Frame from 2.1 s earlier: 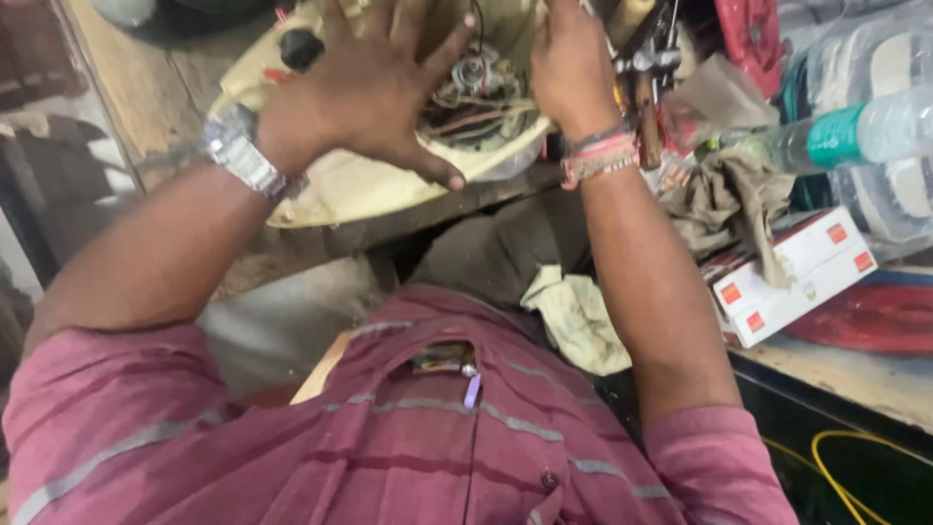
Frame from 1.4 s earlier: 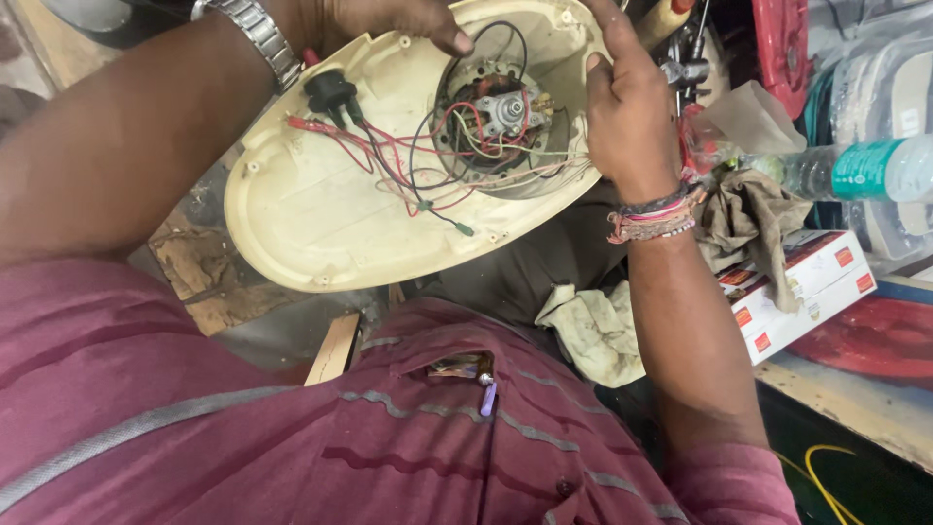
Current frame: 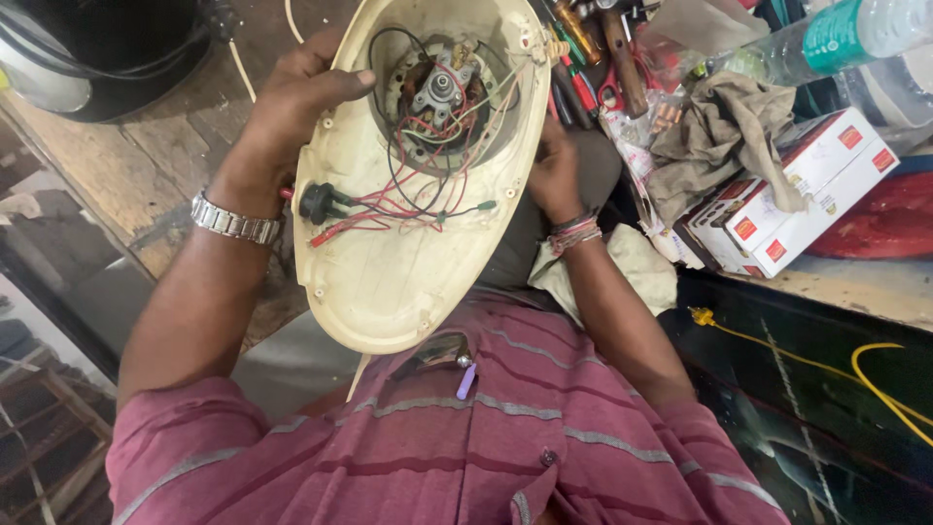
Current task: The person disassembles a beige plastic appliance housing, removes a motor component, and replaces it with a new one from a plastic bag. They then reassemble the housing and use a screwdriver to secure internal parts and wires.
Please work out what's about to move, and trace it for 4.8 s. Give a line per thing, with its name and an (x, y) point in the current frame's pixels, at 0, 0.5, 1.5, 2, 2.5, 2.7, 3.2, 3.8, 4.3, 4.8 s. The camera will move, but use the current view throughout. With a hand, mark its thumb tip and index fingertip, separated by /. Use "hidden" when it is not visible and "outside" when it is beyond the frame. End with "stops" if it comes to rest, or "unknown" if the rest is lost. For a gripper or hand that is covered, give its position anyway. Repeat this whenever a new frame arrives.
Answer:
left hand: (368, 80)/(383, 48) (364, 95)/(381, 42) (360, 82)/(375, 51) (364, 84)/(378, 43) (358, 80)/(374, 40) (354, 78)/(369, 32) (347, 77)/(360, 35) (351, 86)/(365, 46) (357, 87)/(373, 53) (353, 90)/(364, 50)
right hand: (512, 145)/(520, 118) (501, 159)/(506, 129) (492, 155)/(505, 129) (490, 156)/(497, 130) (494, 156)/(499, 133) (494, 155)/(496, 133) (505, 82)/(505, 53) (517, 98)/(510, 91) (555, 75)/(553, 68) (528, 21)/outside

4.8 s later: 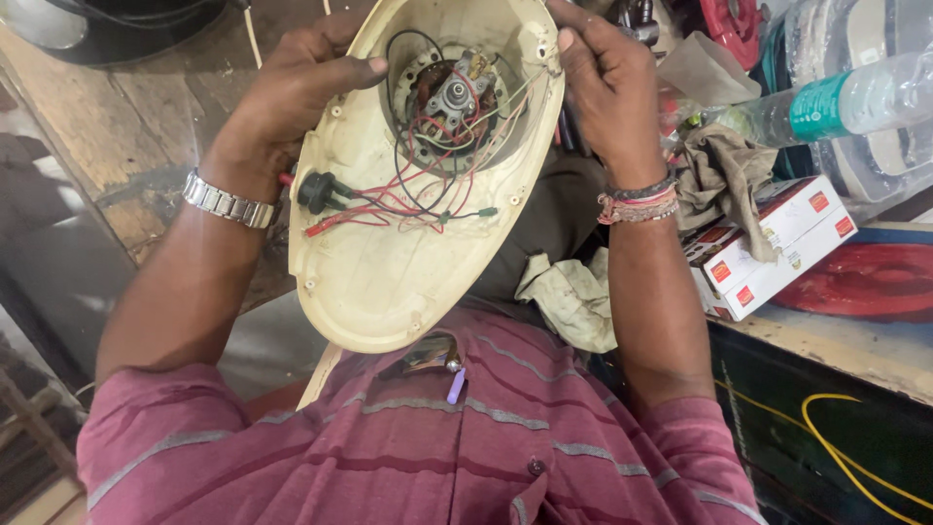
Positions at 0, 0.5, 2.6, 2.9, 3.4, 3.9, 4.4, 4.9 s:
beige plastic appliance housing with motor and wires: (426, 166) (423, 162) (415, 150) (410, 141) (400, 130) (401, 138) (401, 144) (414, 155)
left hand: (382, 75)/(396, 37) (381, 69)/(396, 44) (380, 74)/(380, 25) (378, 59)/(372, 32) unknown
right hand: (563, 34)/(554, 4) (561, 35)/(555, 18) (501, 29)/(506, 29) unknown

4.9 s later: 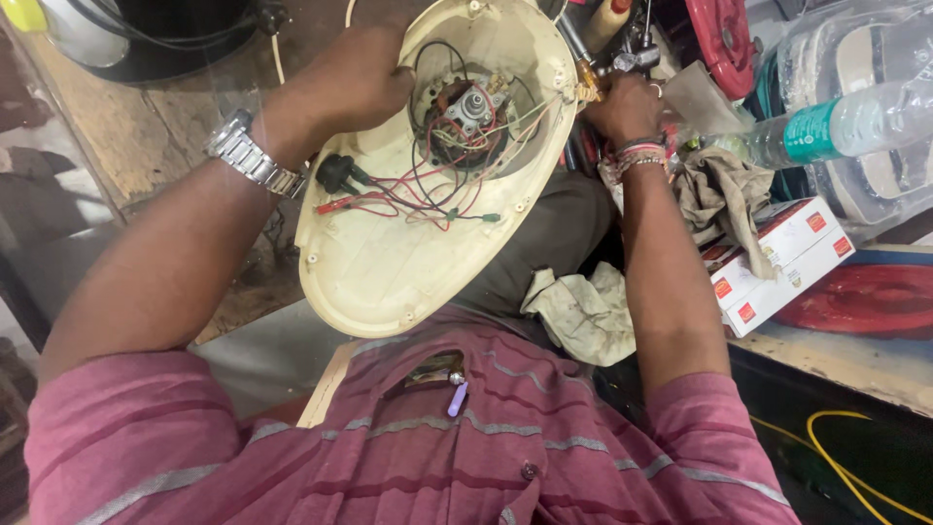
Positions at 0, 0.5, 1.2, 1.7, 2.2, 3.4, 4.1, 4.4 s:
orange-handled screwdriver: (585, 70) (697, 41) (598, 56) (591, 60) (588, 61) (575, 66) (588, 68) (825, 48)
left hand: (405, 76)/(413, 31) (408, 80)/(411, 32) (404, 77)/(410, 25) (405, 79)/(409, 23) (404, 77)/(412, 16) (398, 82)/(410, 21) (403, 81)/(405, 49) (406, 78)/(403, 35)
right hand: (582, 104)/(599, 88) (718, 38)/(753, 10) (575, 50)/(627, 8) (580, 60)/(640, 2) (574, 62)/(625, 9) (565, 72)/(605, 25) (586, 70)/(620, 42) (790, 112)/(872, 82)

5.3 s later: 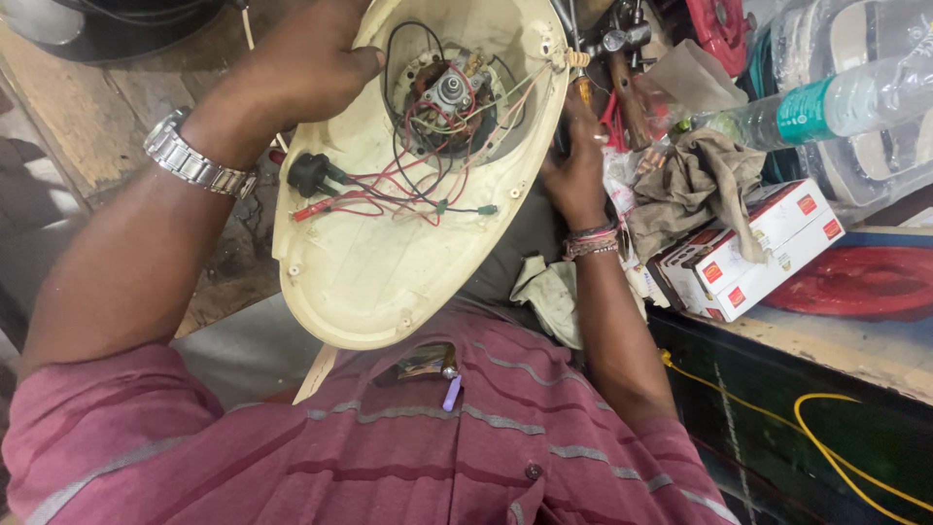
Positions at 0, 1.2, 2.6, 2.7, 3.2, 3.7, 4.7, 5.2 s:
left hand: (382, 58)/(385, 8) (377, 48)/(381, 28) (369, 57)/(382, 15) (371, 57)/(381, 17) (369, 60)/(362, 49) (362, 65)/(353, 52) (359, 65)/outside (358, 69)/(346, 11)
right hand: (535, 147)/(564, 98) (492, 151)/(506, 107) (489, 149)/(505, 102) (492, 146)/(512, 98) (494, 150)/(505, 119) (499, 154)/(502, 133) (541, 144)/(537, 94) (506, 15)/outside

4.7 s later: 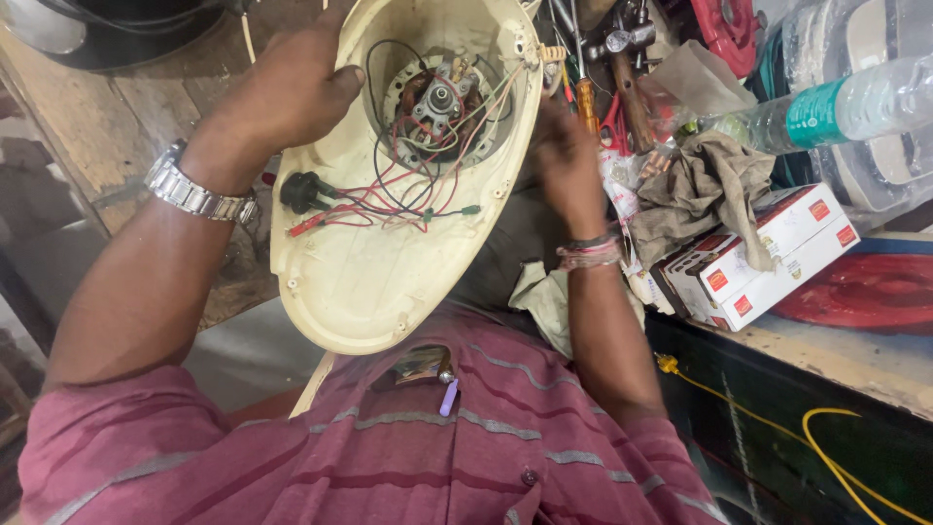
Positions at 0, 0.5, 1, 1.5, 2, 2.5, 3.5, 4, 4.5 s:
beige plastic appliance housing with motor and wires: (404, 166) (409, 165) (399, 160) (380, 145) (380, 120) (385, 124) (400, 138) (416, 148) (413, 146)
orange-handled screwdriver: (585, 90) hidden hidden hidden hidden (580, 92) (574, 68) (559, 52) (559, 54)
left hand: (358, 73)/(348, 5) (357, 77)/(345, 19) (362, 71)/(356, 13) (365, 46)/(363, 16) (392, 21)/outside (388, 31)/(372, 7) (398, 41)/(381, 24) (402, 45)/(395, 12) (395, 42)/(385, 17)
right hand: (543, 148)/(538, 98) (505, 21)/outside (510, 28)/(509, 12) (505, 44)/outside (529, 71)/outside (572, 111)/(593, 90) (595, 67)/(624, 8) (583, 49)/outside (558, 62)/outside

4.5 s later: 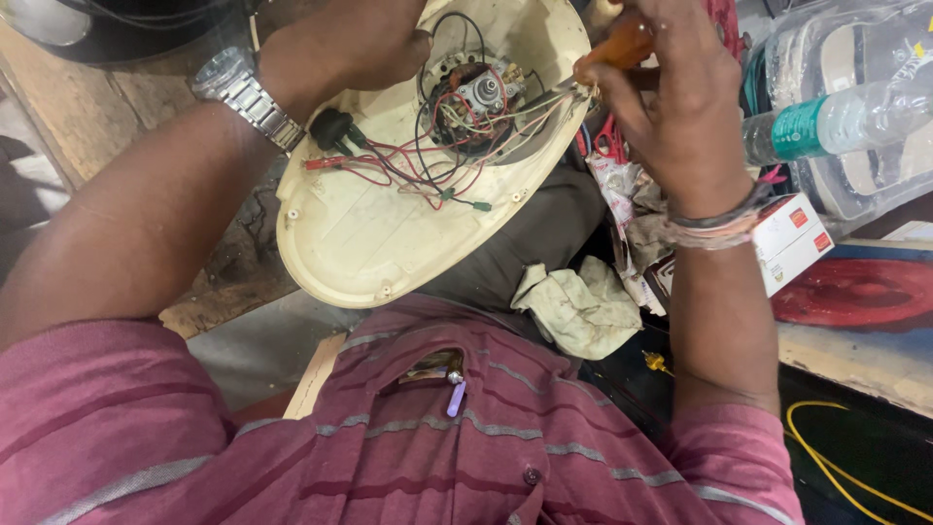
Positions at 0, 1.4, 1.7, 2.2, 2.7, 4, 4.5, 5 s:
orange-handled screwdriver: (598, 60) (604, 49) (612, 43) (605, 52) (606, 49) (599, 46) (602, 43) (604, 39)
left hand: (422, 41)/(411, 17) (419, 46)/(405, 20) (418, 42)/(401, 19) (419, 46)/(400, 22) (416, 46)/(396, 24) (417, 47)/(406, 18) (412, 44)/outside (416, 40)/outside
right hand: (595, 68)/outside (589, 58)/(639, 14) (582, 53)/outside (578, 57)/(631, 1) (588, 71)/(639, 4) (571, 51)/outside (582, 47)/outside (586, 53)/outside

